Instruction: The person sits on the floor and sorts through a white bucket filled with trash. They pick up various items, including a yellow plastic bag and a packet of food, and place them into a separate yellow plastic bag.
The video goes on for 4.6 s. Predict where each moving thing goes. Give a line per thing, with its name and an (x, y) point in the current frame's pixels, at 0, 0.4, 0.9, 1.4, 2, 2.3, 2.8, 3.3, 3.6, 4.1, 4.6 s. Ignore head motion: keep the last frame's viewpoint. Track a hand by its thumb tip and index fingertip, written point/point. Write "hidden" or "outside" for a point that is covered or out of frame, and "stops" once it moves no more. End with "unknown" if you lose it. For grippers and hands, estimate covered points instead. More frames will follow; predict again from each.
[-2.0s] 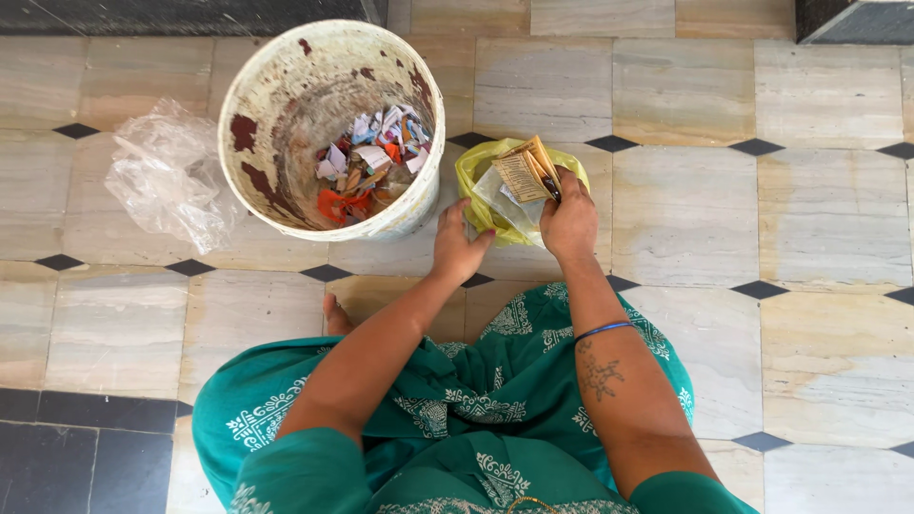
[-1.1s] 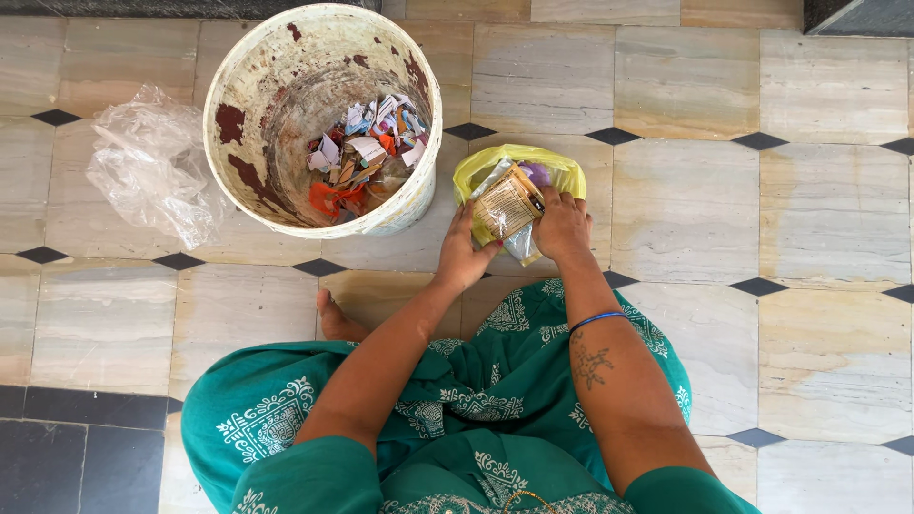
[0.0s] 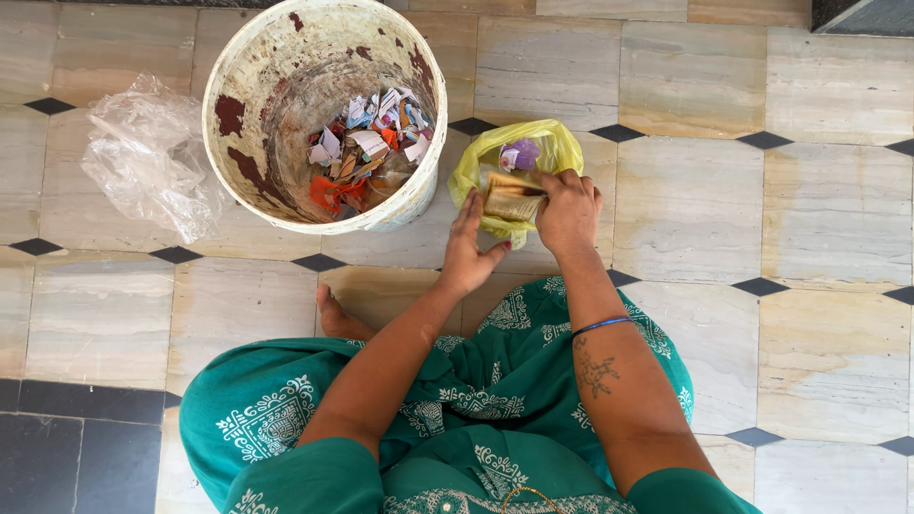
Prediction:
yellow plastic bag: (516, 177) (515, 180) (502, 180) (490, 190) (497, 200) (501, 211) (504, 220) (499, 230) (500, 228) (504, 228) (536, 204)
tan and brown food packet: (513, 197) (512, 199) (515, 213) (521, 212) (506, 213) (504, 214) (502, 224) (495, 226) (498, 223) (512, 230) (524, 210)
left hand: (507, 246)/(477, 192) (491, 233)/(481, 201) (495, 219)/(501, 203) (485, 221)/(489, 204) (472, 225)/(476, 196) (470, 224)/(471, 193) (474, 229)/(474, 200) (508, 254)/(514, 228) (513, 262)/(515, 232) (513, 268)/(516, 232) (498, 247)/(498, 232)
right hand: (548, 203)/(535, 176) (550, 199)/(537, 180) (523, 207)/(526, 188) (559, 178)/(552, 194) (568, 177)/(560, 198) (548, 203)/(559, 191) (533, 201)/(545, 202) (536, 211)/(543, 186) (538, 195)/(538, 192) (552, 182)/(548, 180) (594, 165)/(592, 163)

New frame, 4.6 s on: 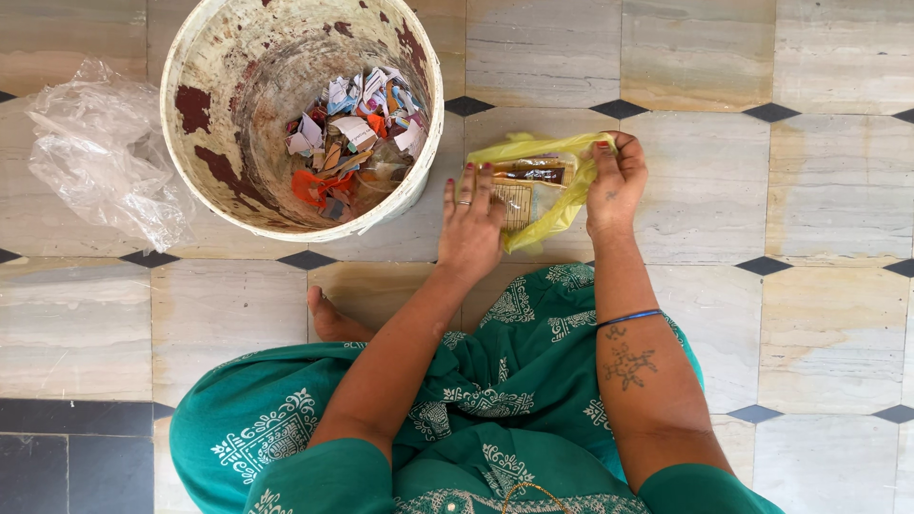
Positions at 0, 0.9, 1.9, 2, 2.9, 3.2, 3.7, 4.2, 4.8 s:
tan and brown food packet: (523, 191) (511, 197) (536, 182) (535, 182) (532, 184) (530, 181) stops
left hand: (495, 232)/(494, 215) (500, 222)/(473, 185) (505, 207)/(478, 160) (502, 206)/(475, 160) (500, 212)/(473, 162) (499, 211)/(474, 161) (514, 223)/(514, 196) (504, 252)/(501, 223) (497, 230)/(497, 225)
right hand: (599, 143)/(597, 140) (545, 172)/(538, 165) (515, 224)/(504, 191) (515, 224)/(504, 189) (509, 236)/(500, 208) (503, 232)/(497, 203) (507, 222)/(495, 188) (514, 217)/(499, 192) (513, 215)/(504, 212)

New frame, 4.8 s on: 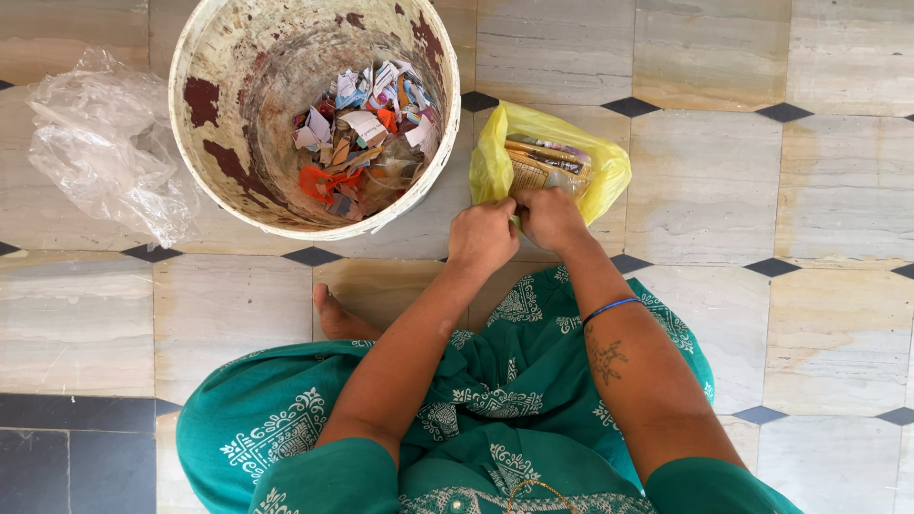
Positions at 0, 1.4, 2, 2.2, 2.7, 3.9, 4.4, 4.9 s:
yellow plastic bag: (550, 166) (534, 159) (534, 154) (546, 143) (550, 143) (561, 165) (538, 163) (524, 175)
tan and brown food packet: (546, 167) (536, 159) (536, 159) (542, 142) (535, 141) (522, 159) stops
left hand: (508, 223)/(508, 218) (514, 225)/(496, 162) (535, 214)/(529, 179) (572, 191)/(577, 173) (569, 178)/(555, 139) (640, 380)/(620, 331) outside outside
right hand: (524, 208)/(514, 205) (588, 176)/(608, 119) (590, 176)/(605, 114) (590, 165)/(607, 111) (590, 163)/(604, 103) (601, 137)/(616, 100) (597, 131)/(609, 103) (596, 145)/(606, 122)

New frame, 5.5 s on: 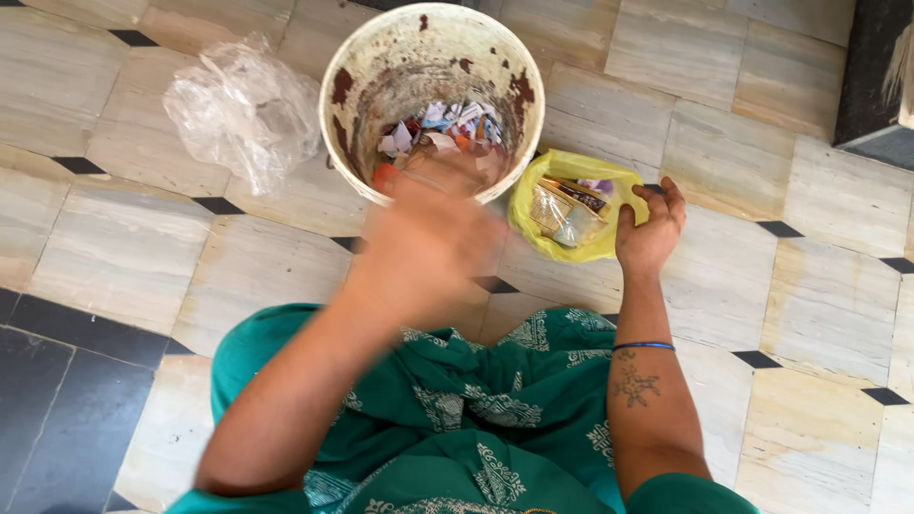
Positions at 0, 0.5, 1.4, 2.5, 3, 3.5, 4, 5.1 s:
white bucket: (433, 107) (467, 117) (518, 152) (483, 132) (473, 123) (458, 118) (464, 116) (466, 115)
orange plastic scrap with wrappers: (423, 183) (423, 183) (475, 182) (721, 118) (649, 163) (618, 200) (608, 191) (587, 187)
left hand: (490, 248)/(482, 238) (382, 137)/(364, 119) (433, 129)/(419, 86) (401, 123)/(391, 88) (388, 118)/(377, 88) (375, 113)/(366, 84) stops
right hand: (626, 209)/(636, 191) (632, 207)/(642, 189) (472, 188)/(475, 177) (811, 192)/(813, 182) (702, 205)/(704, 206) (675, 214)/(674, 213) (640, 186)/(643, 187) (572, 231)/(579, 190)

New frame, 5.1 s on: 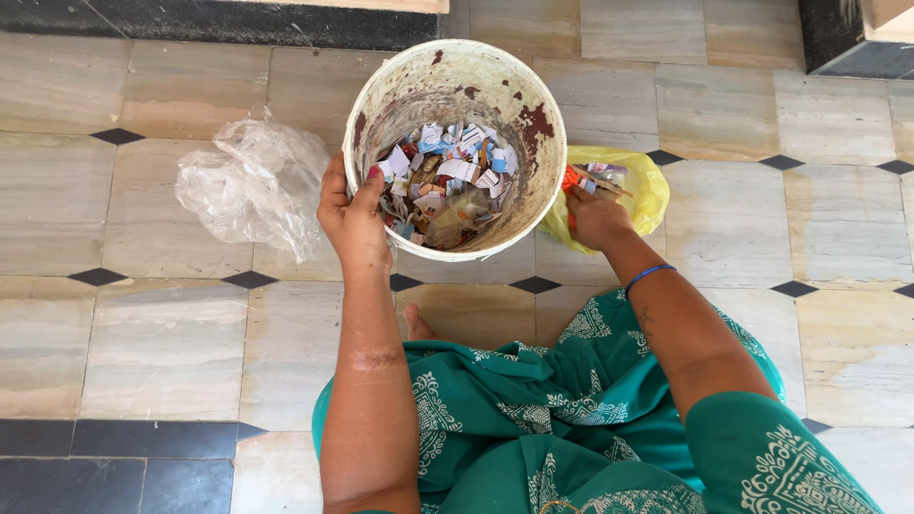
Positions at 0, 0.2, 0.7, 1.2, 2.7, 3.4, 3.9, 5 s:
white bucket: (454, 150) (454, 153) (475, 161) (533, 201) (531, 203) (521, 198) (502, 178) (433, 154)
orange plastic scrap with wrappers: (574, 186) (574, 190) (585, 211) stops
small translucent plastic pouch: (457, 218) (457, 218) (457, 218) (490, 224) (491, 234) (484, 208) (497, 179) (629, 179)
left hand: (378, 175)/(356, 146) (379, 175)/(355, 146) (398, 170)/(370, 135) (463, 187)/(448, 143) (466, 187)/(449, 143) (452, 188)/(435, 143) (431, 179)/(409, 140) (354, 181)/(336, 154)
right hand: (570, 230)/(566, 190) (573, 222)/(570, 185) (640, 157)/(651, 126) (505, 246)/(494, 212) (508, 257)/(518, 204) (487, 231)/(511, 204) (515, 165)/(521, 171) (626, 197)/(642, 188)

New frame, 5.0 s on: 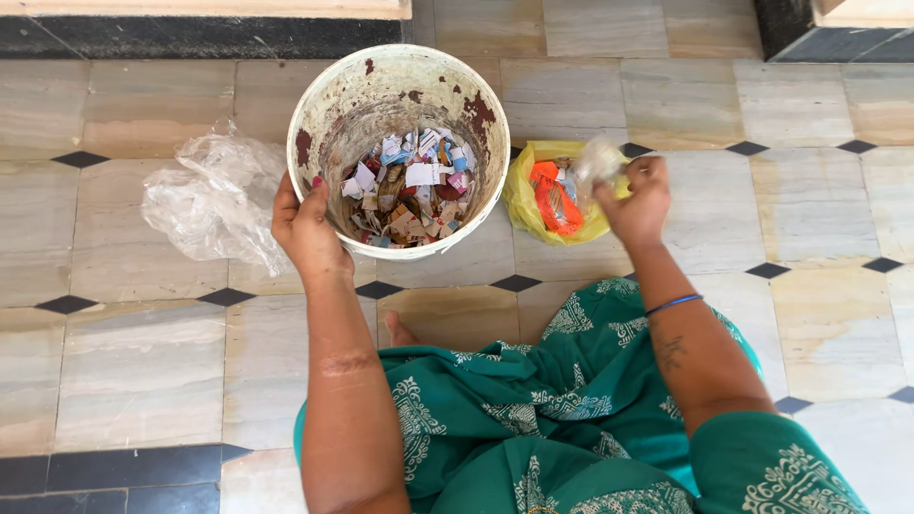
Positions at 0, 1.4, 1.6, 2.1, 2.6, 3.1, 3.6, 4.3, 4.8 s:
white bucket: (398, 151) (397, 146) (394, 148) (395, 147) (395, 151) (392, 152) (389, 153) (527, 184) (532, 202)
yellow plastic bag: (563, 191) (563, 191) (563, 191) (573, 181) (578, 179) (566, 167) (565, 167) (644, 177) hidden
small translucent plastic pouch: (597, 164) (560, 165) (558, 164) (568, 152) (568, 152) (568, 152) (568, 152) hidden hidden
left hand: (319, 184)/(300, 157) (320, 188)/(307, 166) (317, 190)/(305, 168) (319, 188)/(305, 168) (320, 189)/(310, 168) (318, 191)/(306, 171) (315, 198)/(298, 175) (468, 182)/(444, 137) (476, 192)/(454, 147)
right hand: (598, 183)/(613, 173) (568, 189)/(561, 171) (577, 188)/(566, 184) (576, 241)/(573, 232) (586, 211)/(581, 206) (569, 226)/(550, 204) (581, 201)/(565, 192) (529, 164)/(520, 152) (509, 174)/(507, 160)

